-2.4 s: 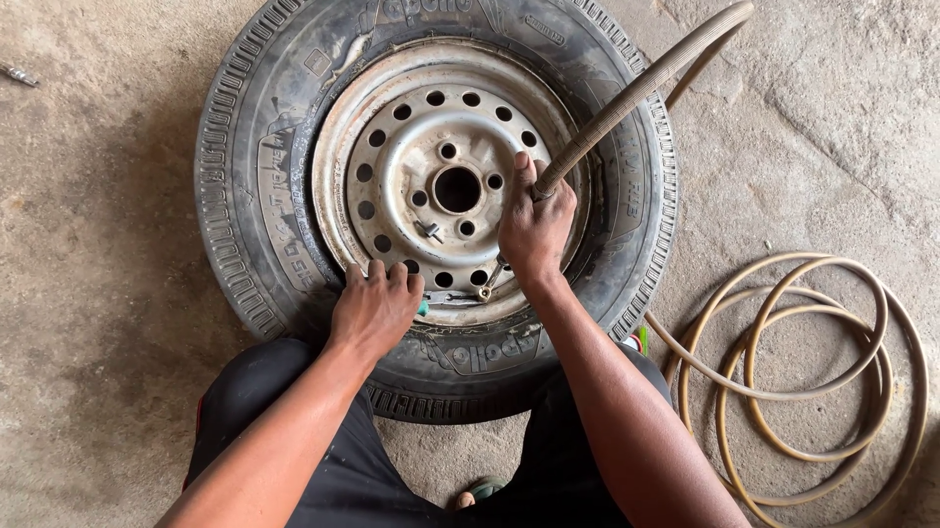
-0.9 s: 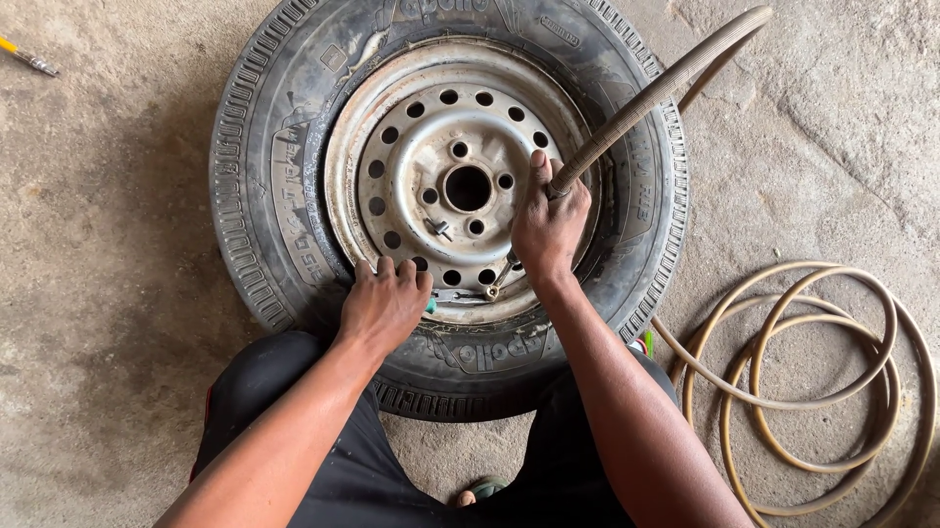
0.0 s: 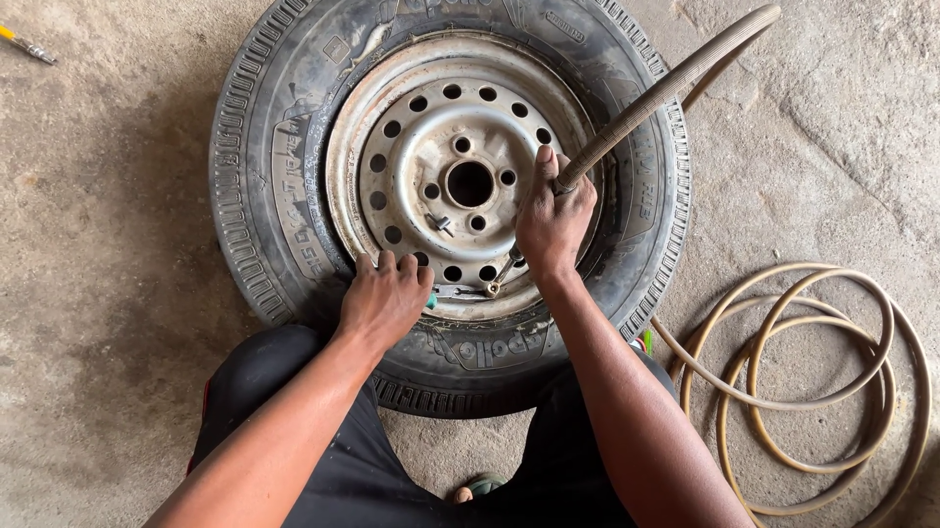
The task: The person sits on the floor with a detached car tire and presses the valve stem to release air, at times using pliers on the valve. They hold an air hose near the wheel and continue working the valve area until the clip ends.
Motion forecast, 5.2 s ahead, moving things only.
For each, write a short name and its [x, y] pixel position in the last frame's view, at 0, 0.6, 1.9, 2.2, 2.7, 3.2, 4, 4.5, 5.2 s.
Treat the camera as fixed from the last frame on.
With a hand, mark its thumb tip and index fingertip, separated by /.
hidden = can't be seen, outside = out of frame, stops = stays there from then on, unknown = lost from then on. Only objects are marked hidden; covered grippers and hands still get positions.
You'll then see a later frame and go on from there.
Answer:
tan air hose with inflator nozzle: [568, 176] [570, 174] [572, 174] [573, 173] [572, 173] [573, 170] [572, 169] [572, 169] [646, 155]
right hand: [546, 146]/[542, 202] [548, 145]/[538, 196] [552, 144]/[538, 195] [552, 142]/[540, 195] [551, 141]/[540, 194] [550, 139]/[542, 194] [551, 138]/[548, 192] [552, 139]/[542, 188] [619, 133]/[579, 178]

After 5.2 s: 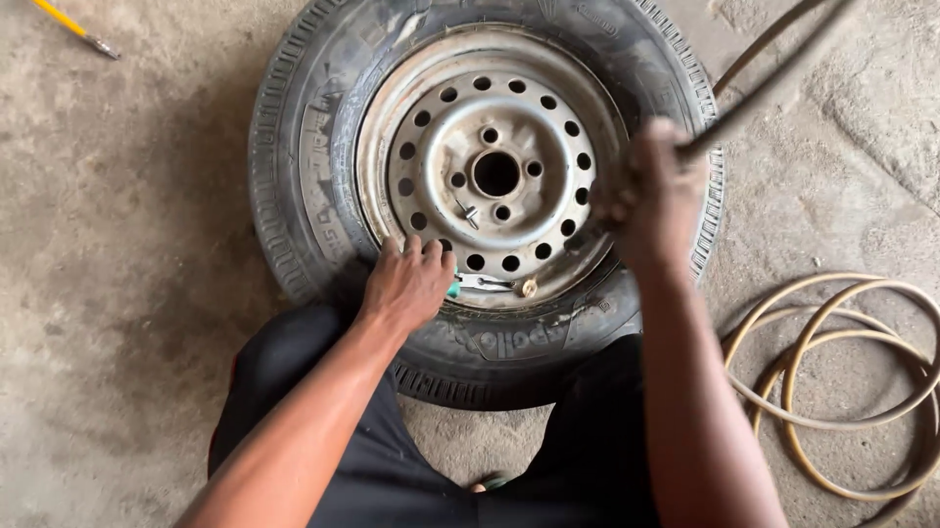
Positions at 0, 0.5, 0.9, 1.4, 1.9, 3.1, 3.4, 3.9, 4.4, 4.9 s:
teal-handled pliers: [457, 282] [399, 270] [409, 233] stops
tan air hose with inflator nozzle: [690, 148] [652, 150] [652, 150] [632, 154] [646, 157] stops
left hand: [433, 272]/[433, 261] [366, 278]/[365, 241] [486, 281]/[476, 288] [530, 279]/[525, 276] [527, 285]/[518, 282] stops
right hand: [661, 125]/[618, 173] [636, 118]/[616, 178] [632, 114]/[600, 172] [612, 120]/[591, 178] [623, 123]/[594, 178] [628, 129]/[606, 185] stops

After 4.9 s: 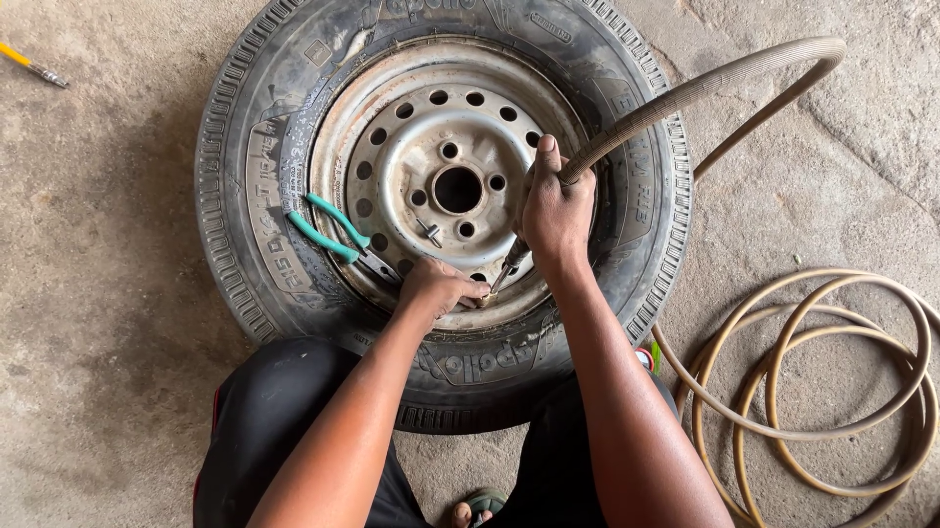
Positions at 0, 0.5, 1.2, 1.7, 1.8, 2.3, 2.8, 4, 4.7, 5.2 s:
right hand: [548, 134]/[529, 193] [552, 137]/[535, 192] [555, 139]/[537, 196] [554, 140]/[535, 196] [554, 139]/[536, 195] [554, 138]/[538, 192] [555, 139]/[539, 192] [564, 139]/[542, 194] [562, 144]/[544, 197] [565, 144]/[549, 198]

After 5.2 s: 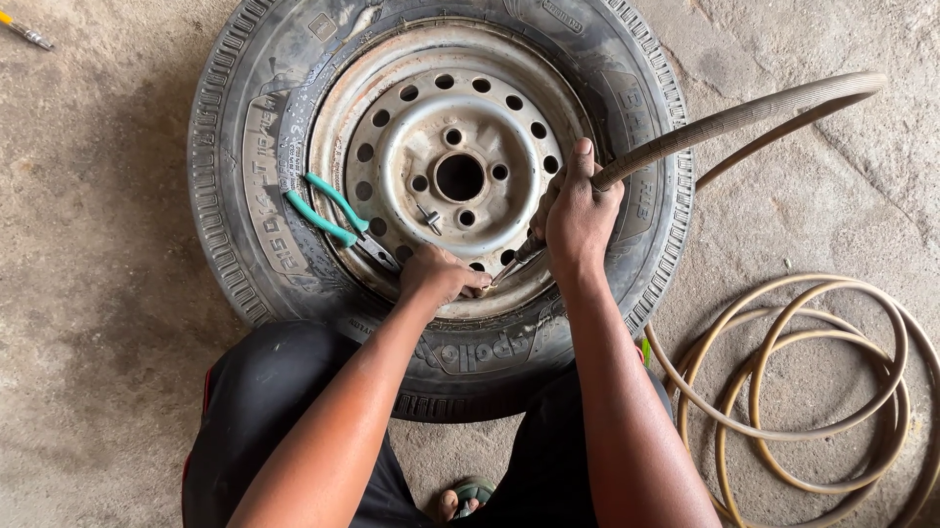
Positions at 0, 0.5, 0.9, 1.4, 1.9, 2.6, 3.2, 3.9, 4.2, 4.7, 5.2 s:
tan air hose with inflator nozzle: [609, 173] [614, 172] [606, 172] [620, 181] [840, 152] [836, 152] [733, 69] [631, 167] [622, 182] [613, 175] [602, 168]
left hand: [486, 279]/[471, 282] [486, 279]/[468, 284] [486, 278]/[461, 285] [491, 283]/[474, 280] [504, 279]/[474, 294] [498, 271]/[480, 281] [478, 264]/[471, 272] [492, 276]/[482, 280] [491, 281]/[483, 274] stops
right hand: [587, 139]/[567, 192] [592, 135]/[574, 187] [586, 138]/[561, 192] [606, 132]/[575, 185] [933, 89]/[855, 129] [931, 80]/[920, 51] [733, 53]/[665, 116] [607, 129]/[581, 180] [601, 147]/[577, 193] [588, 142]/[576, 194] [577, 136]/[563, 185]

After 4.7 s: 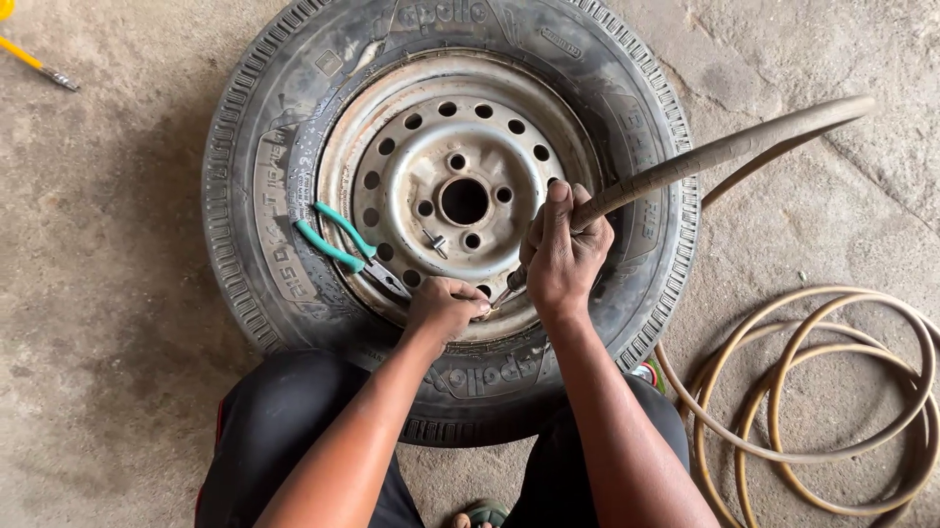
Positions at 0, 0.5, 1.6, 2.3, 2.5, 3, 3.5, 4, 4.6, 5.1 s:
tan air hose with inflator nozzle: [587, 213] [577, 206] [580, 197] [584, 193] stops
right hand: [561, 184]/[555, 230] [550, 178]/[541, 223] [552, 173]/[545, 216] [553, 169]/[545, 214] [552, 170]/[546, 213] [551, 173]/[544, 218] [551, 171]/[546, 214] stops

